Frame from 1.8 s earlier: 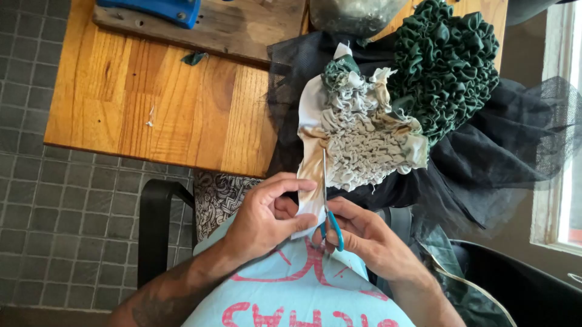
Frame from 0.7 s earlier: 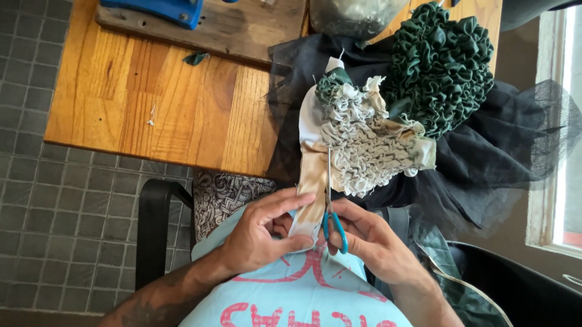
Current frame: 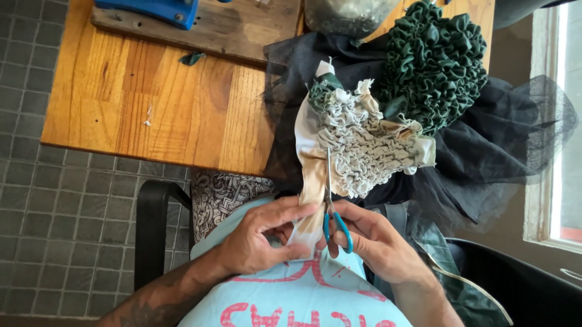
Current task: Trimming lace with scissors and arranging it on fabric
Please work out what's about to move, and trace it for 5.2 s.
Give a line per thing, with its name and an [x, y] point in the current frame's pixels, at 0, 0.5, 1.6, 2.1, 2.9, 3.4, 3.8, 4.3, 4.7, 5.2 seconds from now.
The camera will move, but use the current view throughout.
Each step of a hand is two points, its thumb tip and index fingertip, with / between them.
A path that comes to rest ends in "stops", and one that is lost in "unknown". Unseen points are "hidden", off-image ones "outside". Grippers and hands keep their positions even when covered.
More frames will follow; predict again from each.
blue-handled scissors: [330, 207] [328, 206] [333, 217] [335, 222] [356, 255] [315, 134] [416, 86] [400, 116] [375, 238] [345, 211]
white ruffled lace piece with green edge: [368, 144] [367, 144] [368, 153] [365, 152] [362, 154] [349, 128] [370, 151] [366, 145] [377, 149] [380, 152]
white and tan fabric strip: [311, 191] [310, 195] [296, 186] [306, 204] [298, 207] [309, 206] [312, 200] [313, 205] [309, 208] [309, 219]
left hand: [308, 255]/[314, 207] [301, 260]/[312, 217] [290, 221]/[287, 218] [324, 184]/[320, 178] [310, 192]/[316, 176] [327, 196]/[325, 176] [329, 189]/[317, 183] [335, 192]/[328, 185] [329, 193]/[318, 184] [328, 203]/[320, 192]
right hand: [341, 236]/[318, 218] [335, 232]/[318, 210] [339, 248]/[326, 223] [342, 250]/[327, 226] [360, 269]/[340, 237] [328, 163]/[318, 131] [396, 112]/[413, 88] [381, 146]/[390, 113] [397, 265]/[368, 239] [366, 236]/[340, 210]

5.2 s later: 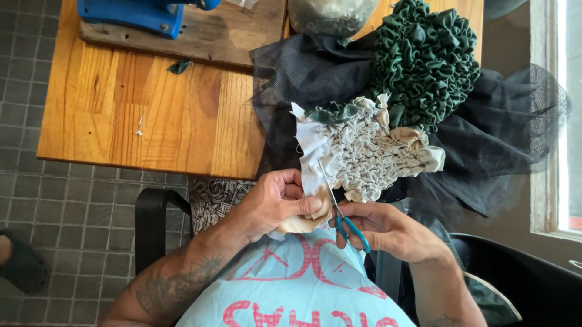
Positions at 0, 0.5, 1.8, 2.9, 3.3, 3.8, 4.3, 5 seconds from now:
blue-handled scissors: [338, 213] [333, 215] [319, 217] [326, 225] [323, 225] [320, 223] [316, 217] [317, 215]
white ruffled lace piece with green edge: [371, 152] [368, 152] [364, 158] [365, 161] stops
white and tan fabric strip: [303, 222] [301, 229] [298, 241] [291, 218] [291, 219] [288, 220] [295, 219] [300, 211]
left hand: [320, 205]/[313, 194] [320, 216]/[318, 202] [312, 238]/[307, 226] [318, 197]/[320, 180] [316, 197]/[319, 190] [313, 199]/[314, 196] [311, 212]/[313, 205] [314, 233]/[309, 229]
right hand: [358, 237]/[334, 211] [347, 245]/[327, 217] [328, 247]/[311, 219] [333, 251]/[321, 223] [330, 250]/[316, 223] [328, 251]/[315, 225] [324, 244]/[307, 216] [322, 238]/[309, 216]

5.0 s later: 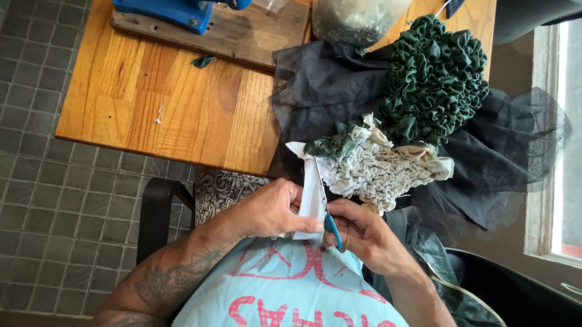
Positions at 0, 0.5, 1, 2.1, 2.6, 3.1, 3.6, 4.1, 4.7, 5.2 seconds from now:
blue-handled scissors: [326, 213] [334, 228] [375, 199] [364, 117] [364, 125] [372, 143] [320, 180] [319, 173] [321, 178] [321, 181]
white ruffled lace piece with green edge: [375, 167] [382, 168] [371, 155] [345, 135] [345, 131] [345, 135] [371, 150] [373, 147] [377, 150] [382, 154]
white and tan fabric strip: [310, 209] [306, 197] [308, 186] [284, 171] [278, 169] [274, 176] [276, 172] [275, 177] [280, 180] [284, 190]
left hand: [322, 230]/[317, 227] [324, 180]/[323, 170] [322, 152]/[315, 152] [293, 113]/[300, 113] [300, 105]/[307, 109] [310, 120]/[305, 131] [302, 115]/[299, 125] [313, 127]/[307, 136] [317, 149]/[313, 153] [324, 171]/[301, 178]
right hand: [331, 235]/[318, 214] [338, 254]/[324, 228] [370, 227]/[360, 180] [349, 143]/[357, 114] [346, 160]/[356, 122] [350, 179]/[358, 134] [323, 210]/[308, 185] [320, 202]/[308, 176] [323, 207]/[311, 183] [324, 211]/[312, 189]

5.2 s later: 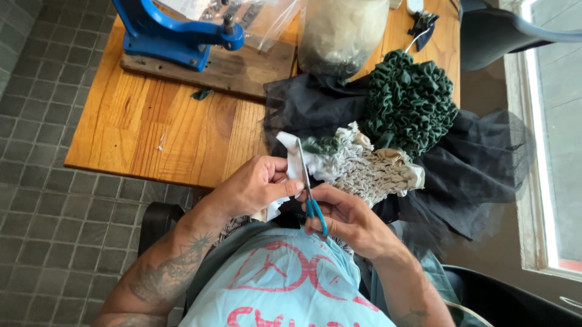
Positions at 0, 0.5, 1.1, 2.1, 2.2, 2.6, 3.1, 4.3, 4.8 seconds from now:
blue-handled scissors: [309, 195] [310, 216] [310, 221] [309, 231] [311, 232] [312, 234] [311, 233] [408, 107] [398, 128]
white ruffled lace piece with green edge: [362, 168] [360, 170] [360, 172] [364, 176] [364, 176] [363, 176] [365, 177] [361, 131] [356, 140]
white and tan fabric strip: [276, 204] [282, 195] [283, 198] [296, 201] [296, 201] [296, 201] [293, 194] [260, 163] [266, 152]
left hand: [311, 186]/[290, 193] [295, 180]/[294, 177] [297, 179]/[296, 181] [304, 209]/[300, 215] [305, 211]/[300, 216] [303, 209]/[301, 214] [303, 208]/[300, 208] [303, 106]/[296, 96] [305, 94]/[298, 101]
right hand: [313, 223]/[302, 203] [315, 241]/[302, 218] [314, 240]/[301, 220] [310, 254]/[298, 231] [315, 256]/[303, 228] [315, 259]/[305, 234] [318, 259]/[306, 232] [394, 138]/[390, 100] [374, 173]/[381, 131]

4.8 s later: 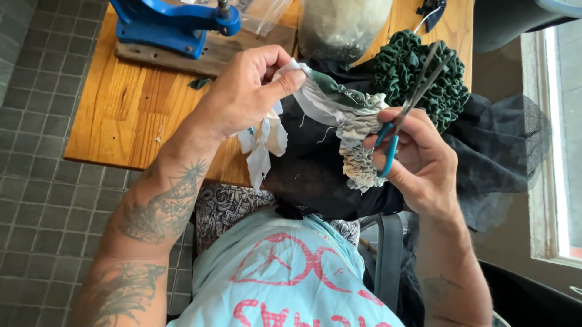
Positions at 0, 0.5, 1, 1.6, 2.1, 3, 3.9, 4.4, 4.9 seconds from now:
blue-handled scissors: [403, 114] [311, 187] [277, 164] [275, 173] [278, 184] [276, 184] [327, 186] [388, 187] [439, 223]
white ruffled lace piece with green edge: [359, 127] [357, 140] [354, 148] stops
white and tan fabric strip: [264, 141] [258, 155] [257, 157] [259, 176] [260, 175] [257, 180] [244, 170] [421, 88] [425, 56]
left hand: [304, 78]/[297, 86] [273, 88]/[260, 102] [262, 117]/[253, 113] [270, 150]/[267, 164] [269, 143]/[270, 152] [261, 154]/[263, 161] [245, 171]/[250, 164] [455, 14]/[479, 26] [454, 28]/[465, 18]
right hand: [377, 162]/[385, 117] [325, 219]/[299, 191] [280, 194]/[266, 165] [275, 201]/[267, 176] [277, 214]/[271, 188] [278, 211]/[267, 190] [331, 221]/[321, 186] [378, 228]/[373, 188] [413, 245]/[399, 224]

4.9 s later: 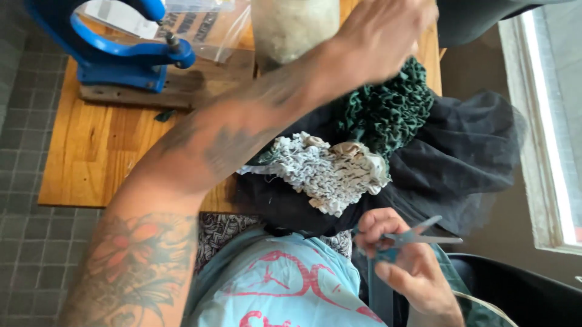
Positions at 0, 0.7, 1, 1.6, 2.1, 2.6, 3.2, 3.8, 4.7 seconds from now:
blue-handled scissors: [405, 238] [311, 162] [411, 102] [468, 168] [399, 182] [344, 165] [407, 158] [369, 157] [355, 205]
white ruffled lace piece with green edge: [323, 171] [301, 153] [330, 129] [332, 118] [323, 140] [309, 145] [322, 156] [309, 168] [291, 189]
white and tan fabric strip: [366, 74] [361, 25] stops
left hand: [406, 36]/[416, 26] [262, 134]/[262, 129] [267, 93]/[280, 79] [227, 24]/[239, 24] [266, 139]/[266, 83] [291, 129]/[296, 74] [314, 172]/[320, 138] [301, 186]/[294, 168] [269, 184]/[263, 193]
right hand: [379, 264]/[368, 241] [277, 169]/[284, 91] [339, 108]/[333, 83] [419, 150]/[417, 132] [381, 181]/[367, 167] [310, 150]/[309, 149] [341, 139]/[346, 134] [310, 143]/[311, 138] [303, 165]/[302, 160]

